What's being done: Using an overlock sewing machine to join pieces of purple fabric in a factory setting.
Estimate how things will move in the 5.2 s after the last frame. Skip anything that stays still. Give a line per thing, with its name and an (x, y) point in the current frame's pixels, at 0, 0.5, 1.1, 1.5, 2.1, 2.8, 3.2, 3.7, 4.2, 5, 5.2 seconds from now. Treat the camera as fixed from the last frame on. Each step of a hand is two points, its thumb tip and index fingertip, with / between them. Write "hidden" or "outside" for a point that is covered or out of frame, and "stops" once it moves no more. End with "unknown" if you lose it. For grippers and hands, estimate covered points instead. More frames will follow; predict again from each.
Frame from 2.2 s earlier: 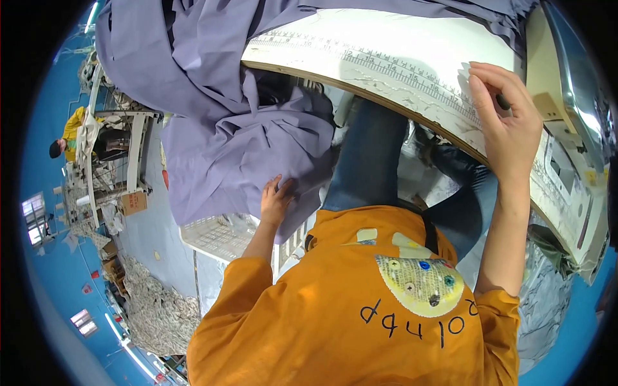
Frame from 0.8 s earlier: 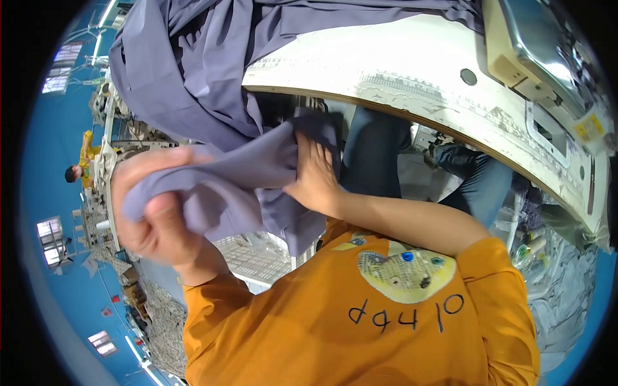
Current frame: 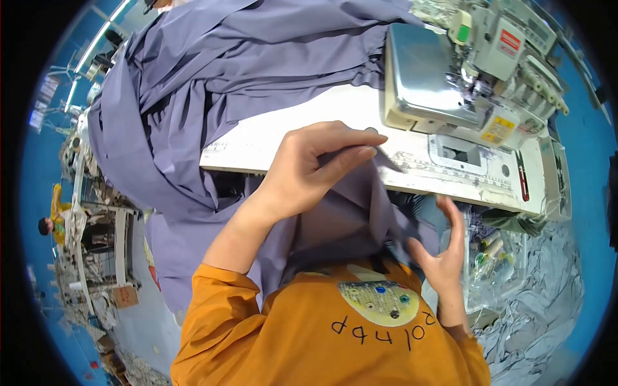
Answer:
purple fabric piece: (314, 227) (342, 198) (380, 154) (380, 156) (369, 154) (374, 107) (362, 88) (351, 66) (358, 59) (363, 44) (356, 39)
left hand: (364, 155)/(376, 140) (385, 139)/(412, 124) (387, 104)/(422, 90) (381, 109)/(413, 91) (329, 134)/(333, 129) (362, 23)/(354, 30) outside outside (430, 138)/(451, 125) (433, 116)/(452, 107) (433, 90)/(446, 85)
right hand: (412, 239)/(445, 199) (445, 154)/(441, 141) (460, 157)/(467, 141) (453, 143)/(449, 150) (457, 132)/(442, 146) (459, 133)/(444, 149) (459, 134)/(443, 146) (460, 134)/(443, 146) (465, 131)/(447, 142) (456, 142)/(465, 117) (462, 125)/(469, 101)

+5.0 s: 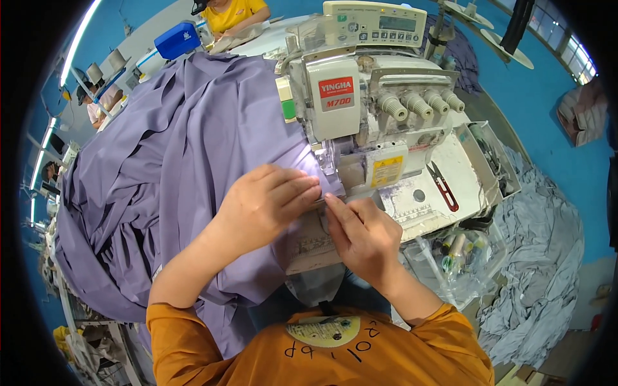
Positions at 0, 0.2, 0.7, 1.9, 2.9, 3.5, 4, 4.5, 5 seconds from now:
purple fabric piece: (222, 154) (214, 154) (205, 201) (249, 265) hidden hidden hidden hidden hidden
purple fabric piece: hidden hidden hidden hidden (222, 350) (230, 326) (229, 332) (225, 328) (148, 359)
left hand: (298, 208)/(314, 188) (293, 176)/(306, 161) (261, 141)/(258, 130) (227, 332)/(224, 329) (202, 322)/(201, 324) (226, 341)/(223, 344) (216, 351)/(209, 348) (226, 318)/(219, 314) (116, 373)/(102, 350)
right hand: (336, 215)/(330, 192) (331, 201)/(324, 178) (295, 205)/(285, 184) (210, 270)/(198, 262) (224, 239)/(223, 233) (229, 255)/(227, 252) (228, 259)/(225, 256) (225, 259)/(223, 255) (201, 363)/(168, 337)

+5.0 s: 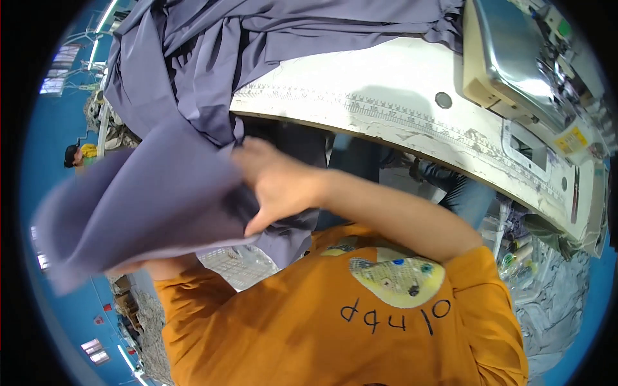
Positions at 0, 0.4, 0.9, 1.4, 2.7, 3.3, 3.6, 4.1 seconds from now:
purple fabric piece: (179, 193) (214, 144) (460, 194) (514, 187) (533, 128) (547, 72) (537, 51) hidden
right hand: (250, 221)/(224, 170) (389, 188)/(386, 192) (470, 226)/(480, 220) (520, 180)/(522, 146) (535, 133)/(517, 144) stops

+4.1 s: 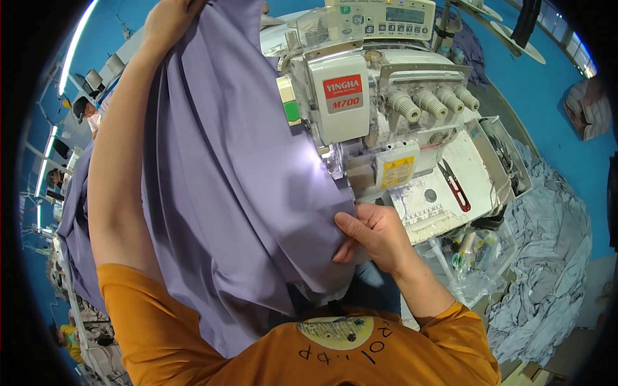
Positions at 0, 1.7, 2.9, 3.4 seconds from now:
purple fabric piece: (237, 179) (231, 228) (246, 283) (213, 260)
left hand: outside (287, 144)/(288, 142) (269, 318)/(238, 309) (165, 346)/(156, 342)
right hand: (339, 214)/(332, 228) (314, 184)/(303, 157) (244, 323)/(240, 299) (188, 204)/(182, 193)

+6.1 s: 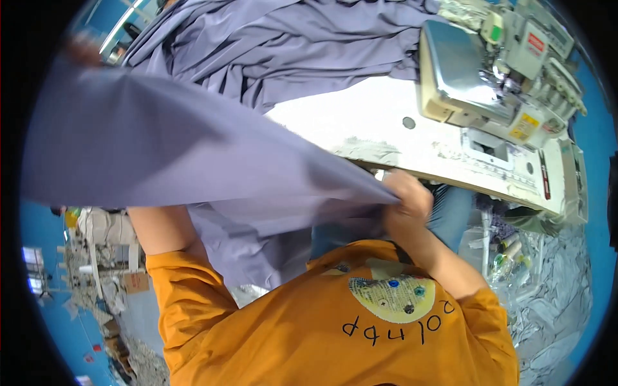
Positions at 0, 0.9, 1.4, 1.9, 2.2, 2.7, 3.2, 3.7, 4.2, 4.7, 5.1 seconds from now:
purple fabric piece: (212, 159) (386, 181) (393, 156) (385, 151) (387, 152) (384, 157) (386, 147) (380, 111) (383, 83) (389, 68) (377, 81)
left hand: (104, 55)/(109, 20) (469, 139)/(474, 112) (477, 103)/(479, 97) (481, 101)/(481, 95) (481, 95)/(480, 87) (479, 95)/(478, 88) (467, 85)/(473, 82) (452, 34)/(451, 30) outside outside outside
right hand: (376, 197)/(370, 195) (489, 144)/(500, 120) (486, 142)/(507, 129) (486, 153)/(486, 138) (490, 147)/(491, 133) (483, 133)/(474, 138) (485, 125)/(473, 138) stops

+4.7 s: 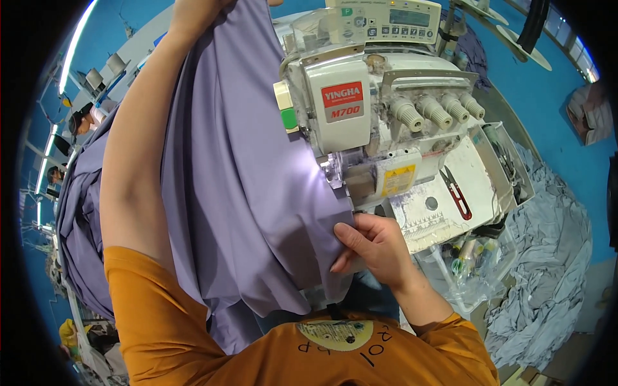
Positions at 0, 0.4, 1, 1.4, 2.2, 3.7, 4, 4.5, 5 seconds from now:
purple fabric piece: (246, 179) (246, 189) (221, 205) (223, 206) (220, 197) (268, 304) (224, 301) (98, 246) hidden
left hand: outside (224, 2)/outside (192, 194)/(188, 174) (310, 238)/(326, 221) (295, 177)/(304, 163) (265, 316)/(255, 310) (159, 346)/(157, 346) (67, 248)/(54, 246) (230, 322)/(226, 323)
right hand: (339, 225)/(330, 236) (338, 225)/(329, 242) (344, 214)/(332, 231) (343, 219)/(337, 229) (335, 219)/(327, 198) (225, 381)/(206, 357) (183, 286)/(186, 267) (128, 232)/(130, 212) (239, 256)/(236, 252)

